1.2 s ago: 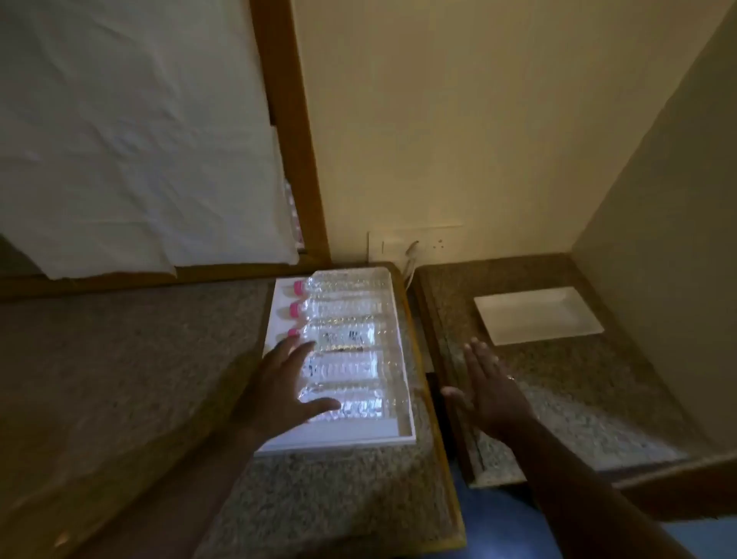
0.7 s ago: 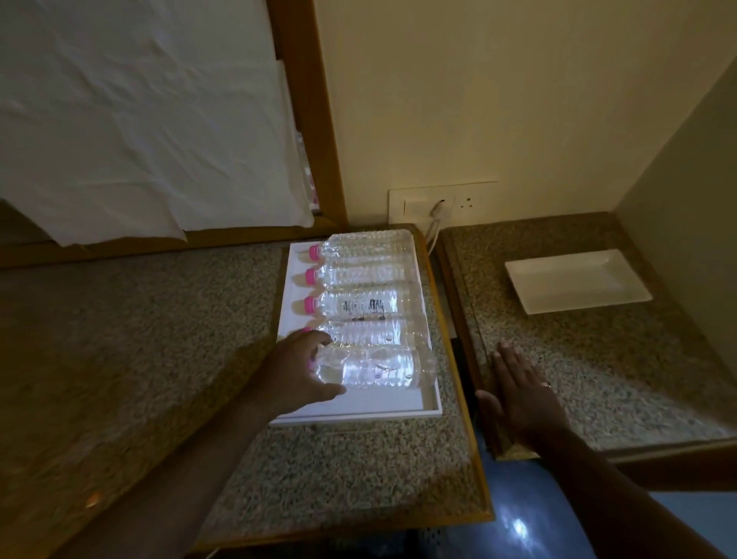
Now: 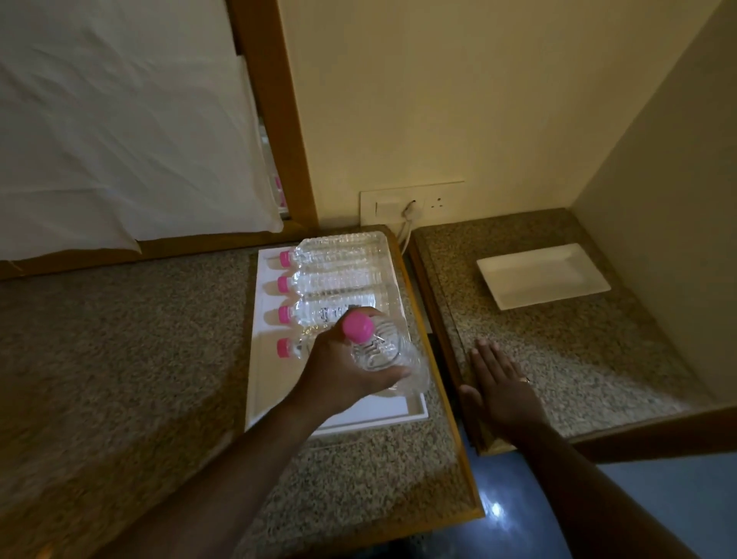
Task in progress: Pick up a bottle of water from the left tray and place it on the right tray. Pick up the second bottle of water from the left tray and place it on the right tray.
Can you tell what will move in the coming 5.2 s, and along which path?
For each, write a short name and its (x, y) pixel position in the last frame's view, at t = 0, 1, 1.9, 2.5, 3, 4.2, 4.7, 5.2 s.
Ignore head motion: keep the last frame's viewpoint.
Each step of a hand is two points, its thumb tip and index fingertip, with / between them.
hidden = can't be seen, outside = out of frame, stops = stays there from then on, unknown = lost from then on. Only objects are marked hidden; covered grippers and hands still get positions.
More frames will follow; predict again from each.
clear water bottle with pink cap: (386, 352) (603, 228) (596, 237) stops
clear water bottle with pink cap: (313, 343) (313, 343) (313, 343) (347, 344) (352, 328) (531, 241) (557, 242) (561, 246)
left hand: (408, 372)/(388, 323) (629, 242)/(606, 210) (537, 283)/(502, 237) (336, 366)/(317, 322) (348, 350)/(331, 298) (571, 238)/(542, 207) (592, 244)/(569, 213) (563, 267)/(527, 225)
right hand: (464, 383)/(476, 356) (574, 361)/(581, 328) (543, 366)/(543, 334) (456, 375)/(463, 349) (456, 376)/(463, 349) (541, 362)/(546, 338) (560, 355)/(571, 321) (556, 358)/(569, 324)

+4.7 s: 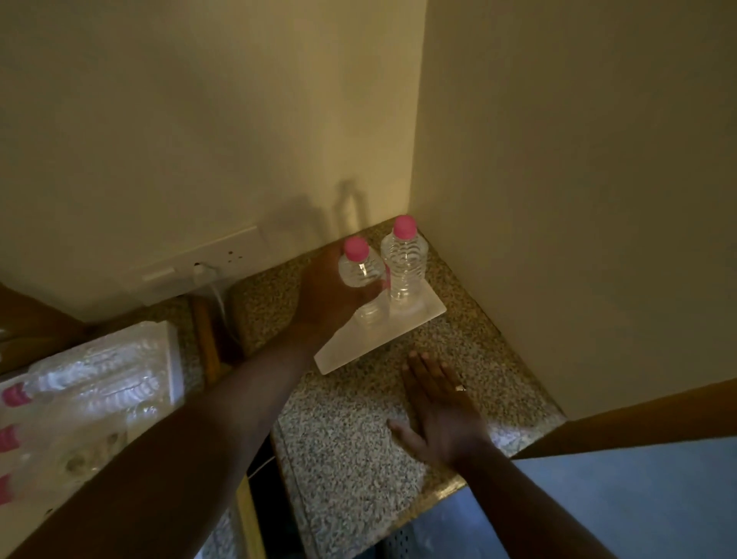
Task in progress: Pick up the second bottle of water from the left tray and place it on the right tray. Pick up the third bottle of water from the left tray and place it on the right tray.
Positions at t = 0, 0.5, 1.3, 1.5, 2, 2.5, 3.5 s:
clear water bottle with pink cap: (75, 453) (75, 453) (75, 453) (88, 459) (49, 477) (76, 424) (308, 308)
left hand: (386, 284)/(358, 249) (354, 324)/(317, 274) (51, 519)/(5, 456) (68, 504)/(27, 456) (32, 526)/(5, 473) (107, 438)/(57, 385) (329, 313)/(303, 274)
right hand: (392, 418)/(407, 364) (387, 423)/(406, 367) (257, 482)/(295, 424) (258, 480)/(293, 424) (260, 482)/(288, 424) (272, 479)/(287, 423) (363, 441)/(364, 400)

